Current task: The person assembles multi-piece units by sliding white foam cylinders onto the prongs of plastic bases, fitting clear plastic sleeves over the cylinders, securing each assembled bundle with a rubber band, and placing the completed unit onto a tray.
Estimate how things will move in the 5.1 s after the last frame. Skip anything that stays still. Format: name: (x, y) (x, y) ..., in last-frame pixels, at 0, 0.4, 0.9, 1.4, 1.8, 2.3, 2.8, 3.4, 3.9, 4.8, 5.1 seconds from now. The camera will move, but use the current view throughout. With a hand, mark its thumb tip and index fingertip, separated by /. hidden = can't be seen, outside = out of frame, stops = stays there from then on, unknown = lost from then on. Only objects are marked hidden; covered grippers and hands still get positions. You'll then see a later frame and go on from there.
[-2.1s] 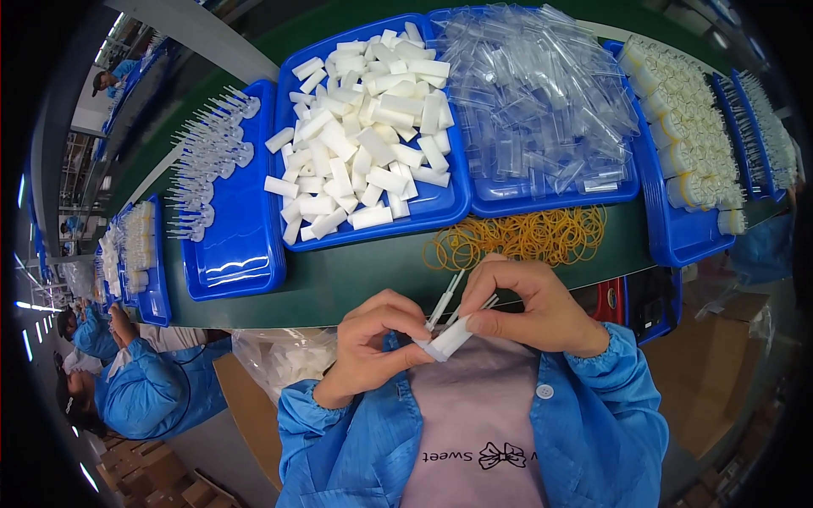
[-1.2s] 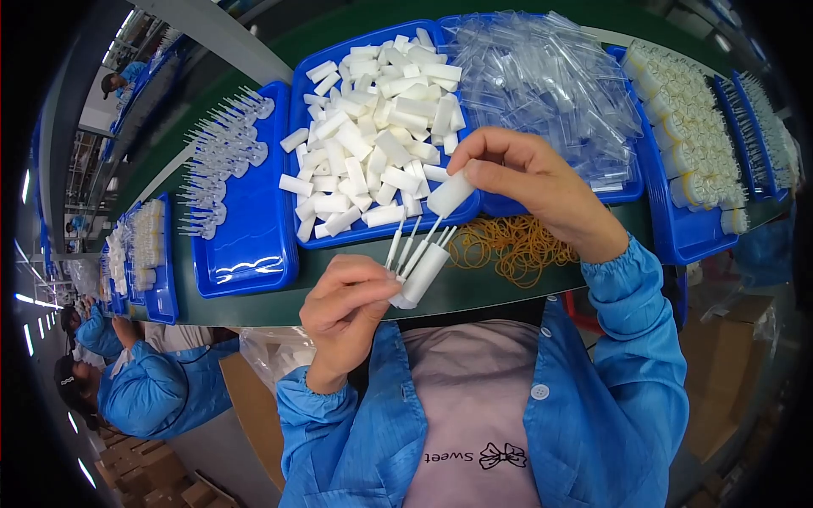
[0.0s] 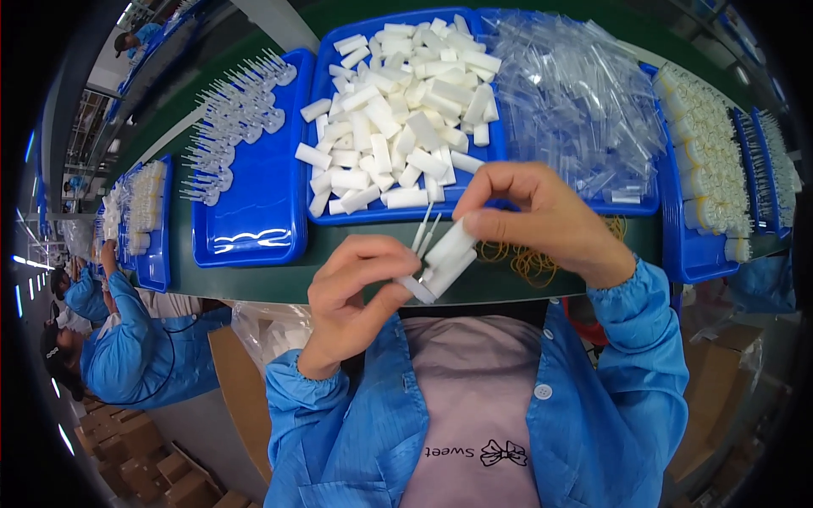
pronged plastic base: (418, 288) (401, 294) (379, 262) (393, 258) (392, 258) (420, 281) (426, 277) (446, 282) (453, 298) (424, 276) (425, 276)
white foam cylinder: (451, 272) (436, 288) (409, 241) (409, 232) (409, 235) (438, 255) (447, 250) hidden hidden hidden hidden
white foam cylinder: (451, 244) (422, 278) (393, 228) hidden hidden hidden hidden hidden hidden hidden hidden
white foam cylinder: hidden hidden hidden hidden hidden (465, 158) (456, 173) (479, 213) (473, 271) hidden hidden
white foam cylinder: hidden hidden hidden hidden hidden hidden hidden hidden hidden (452, 159) (444, 178)
left hand: (412, 292)/(419, 273) (403, 299)/(362, 254) (373, 268)/(367, 242) (383, 261)/(385, 242) (381, 262)/(386, 242) (402, 280)/(410, 266) (410, 278)/(417, 261) (425, 302)/(444, 286) (439, 300)/(447, 275) (405, 277)/(414, 259) (407, 281)/(417, 261)
right hand: (467, 221)/(464, 217) (443, 266)/(448, 264) (424, 142)/(414, 117) (449, 126)/(438, 113) (472, 180)/(452, 161) (459, 168)/(447, 162) (460, 178)/(430, 158) (491, 198)/(470, 194) (478, 259)/(480, 246) (456, 148)/(442, 131) (456, 148)/(448, 147)

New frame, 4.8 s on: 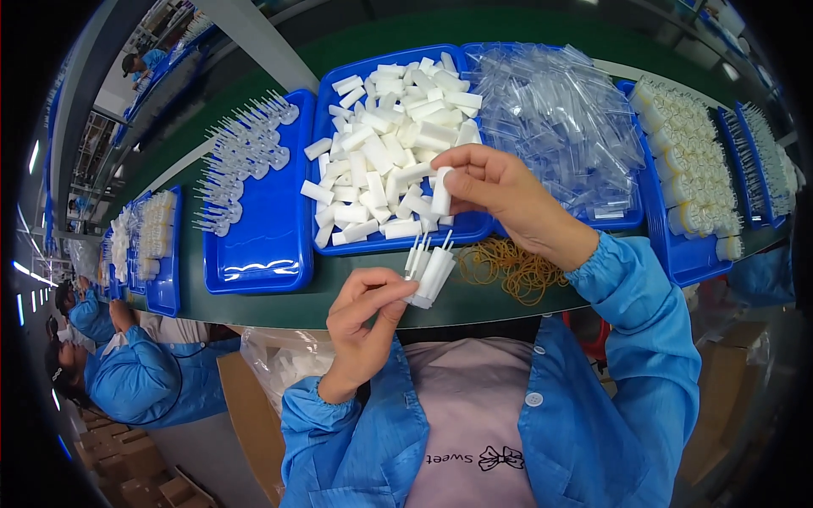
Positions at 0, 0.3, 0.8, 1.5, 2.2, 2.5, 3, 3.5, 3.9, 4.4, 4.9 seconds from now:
pronged plastic base: (420, 297) (421, 297) (428, 297) (405, 281) (423, 301) (443, 310) (440, 322) (454, 322) (457, 326) (441, 312) (393, 286)
white foam cylinder: (442, 190) (436, 208) (441, 234) (421, 253) hidden hidden hidden hidden hidden hidden hidden
white foam cylinder: hidden hidden hidden hidden (431, 215) (439, 244) (448, 254) (457, 283) (458, 304) hidden hidden
left hand: (404, 299)/(411, 283) (406, 302)/(413, 284) (409, 302)/(427, 293) (393, 287)/(390, 271) (404, 302)/(411, 287) (421, 315)/(433, 302) (422, 334)/(429, 316) (433, 344)/(448, 329) (436, 343)/(445, 330) (450, 343)/(437, 276) (395, 306)/(388, 253)
right hand: (444, 180)/(433, 165) (444, 180)/(438, 180) (439, 210)/(443, 205) (454, 203)/(443, 185) (449, 221)/(446, 208) (463, 240)/(445, 230) (473, 242)/(462, 235) (466, 266)/(461, 256) (464, 295)/(475, 288) (473, 315)/(459, 288) (515, 182)/(501, 155)

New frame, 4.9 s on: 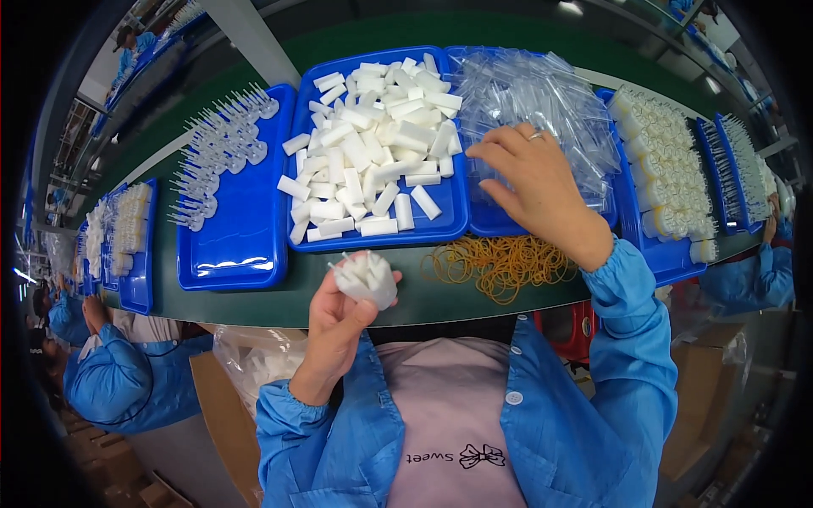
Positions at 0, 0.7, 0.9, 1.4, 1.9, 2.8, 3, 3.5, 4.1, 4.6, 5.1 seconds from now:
pronged plastic base: (368, 283) (416, 269) (411, 264) (384, 244) (368, 238) (406, 271) (406, 274) (405, 282) (413, 288) stops
clear plastic sleeve: hidden hidden (480, 140) (481, 164) (478, 174) (480, 224) (464, 246) (465, 265) (464, 266) (473, 260) (472, 278)
left hand: (371, 303)/(364, 250) (400, 274)/(407, 231) (387, 270)/(391, 225) (360, 253)/(363, 215) (344, 254)/(343, 212) (413, 297)/(398, 247) (412, 301)/(398, 248) (416, 310)/(401, 258) (424, 314)/(412, 266) (421, 313)/(418, 272) (423, 309)/(422, 278)
right hand: (492, 183)/(479, 156) (488, 150)/(482, 149) (500, 139)/(488, 130) (509, 152)/(487, 150) (489, 177)/(469, 156) (487, 238)/(489, 179) (464, 270)/(481, 222) (472, 282)/(492, 244) (470, 282)/(486, 249) (474, 276)/(483, 228) (482, 290)/(480, 249)

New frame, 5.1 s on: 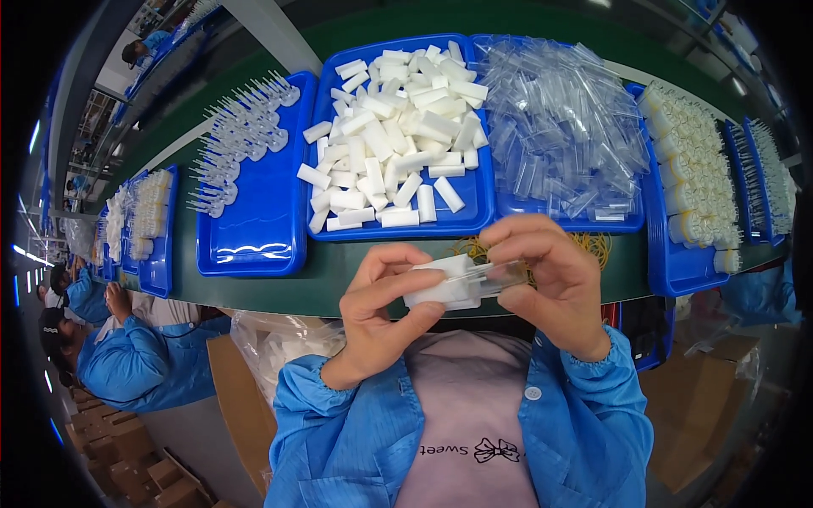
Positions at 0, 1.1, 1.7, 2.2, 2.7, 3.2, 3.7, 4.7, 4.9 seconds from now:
pronged plastic base: (432, 286) (446, 286) (447, 278) (451, 276) (482, 285) (485, 294) (478, 300) (477, 312) (465, 286)
clear plastic sleeve: (490, 278) (496, 273) (501, 266) (505, 261) (495, 233) (494, 272) (488, 289) (474, 304) (465, 279)
left hand: (439, 305)/(439, 274) (445, 289)/(453, 261) (448, 292)/(453, 261) (428, 277)/(441, 216) (471, 296)/(496, 256) (469, 296)/(499, 271) (458, 287)/(488, 257) (464, 335)/(489, 268) (460, 296)/(472, 241)
right hand: (500, 291)/(500, 248) (513, 270)/(517, 254) (519, 259)/(520, 245) (527, 254)/(527, 240) (486, 318)/(515, 187) (486, 312)/(493, 228) (480, 328)/(470, 255) (514, 327)/(516, 296) (538, 204)/(532, 172)

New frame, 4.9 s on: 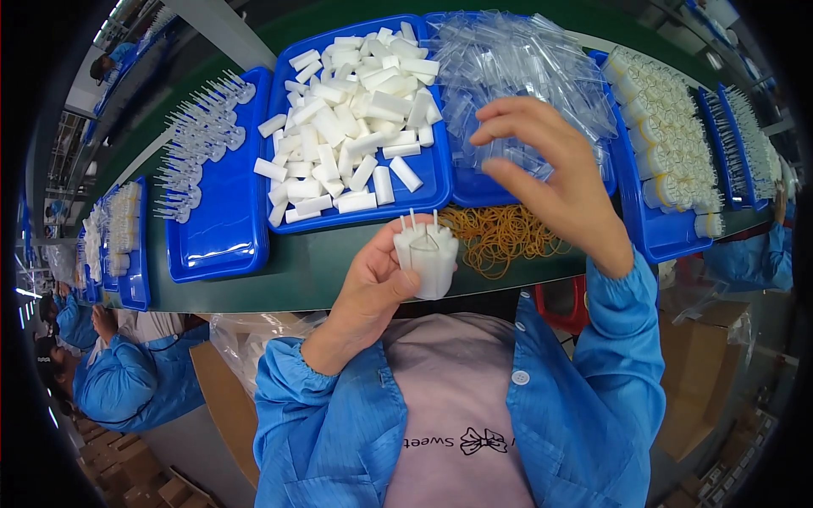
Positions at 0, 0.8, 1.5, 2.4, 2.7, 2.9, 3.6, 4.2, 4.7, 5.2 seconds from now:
pronged plastic base: (427, 268) (406, 237) (400, 250) (398, 251) (395, 252) (403, 250) (408, 246) (439, 259) (444, 266) (446, 261)
clear plastic sleeve: (427, 260) (419, 238) hidden hidden hidden hidden hidden hidden hidden hidden
clear plastic sleeve: hidden (467, 142) (451, 216) (453, 235) (450, 237) (456, 240) (449, 238) (458, 220) (453, 250) (455, 248)
left hand: (420, 278)/(433, 221) (399, 255)/(398, 201) (416, 279)/(400, 223) (410, 271)/(406, 230) (413, 268)/(409, 232) (420, 264)/(417, 227) (421, 262)/(420, 222) (425, 249)/(459, 227) (436, 262)/(462, 237) (428, 251)/(460, 234)
right hand: (496, 176)/(487, 144) (499, 136)/(486, 105) (481, 216)/(469, 172) (471, 250)/(471, 214) (471, 249)/(464, 217) (485, 246)/(482, 211) (474, 241)/(477, 213) (473, 262)/(467, 173) (448, 294)/(434, 199) (450, 286)/(439, 208)

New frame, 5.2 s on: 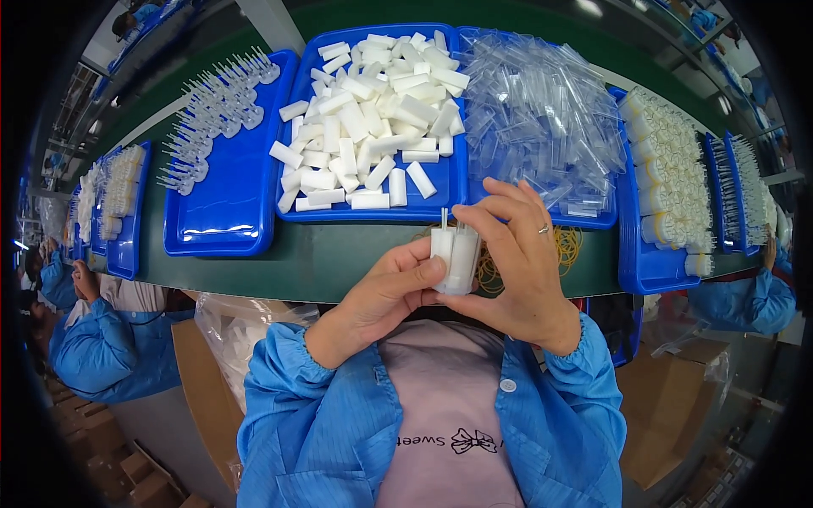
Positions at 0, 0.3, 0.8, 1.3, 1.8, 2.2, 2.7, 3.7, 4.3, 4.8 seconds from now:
pronged plastic base: (453, 268) (449, 263) (413, 220) (415, 243) (425, 254) (429, 261) (430, 263) (427, 260) (440, 266) (448, 268)
clear plastic sleeve: (464, 257) (457, 254) (425, 220) hidden hidden hidden hidden hidden hidden hidden
clear plastic sleeve: hidden hidden hidden (510, 140) (503, 227) (524, 233) (485, 263) (479, 268) (484, 270) (477, 276)
left hand: (440, 256)/(467, 244) (437, 251)/(464, 239) (398, 226)/(401, 185) (413, 268)/(410, 208) (423, 278)/(425, 219) (428, 290)/(425, 230) (438, 301)/(435, 242) (435, 287)/(439, 250) (437, 286)/(445, 257) (437, 279)/(448, 251)
right hand: (453, 293)/(457, 216) (452, 289)/(450, 220) (514, 146)/(516, 131) (526, 154)/(512, 124) (513, 241)/(538, 164) (526, 239)/(549, 197) (499, 248)/(527, 239) (499, 228)/(513, 255) (498, 226)/(509, 251) (489, 236)/(518, 255)

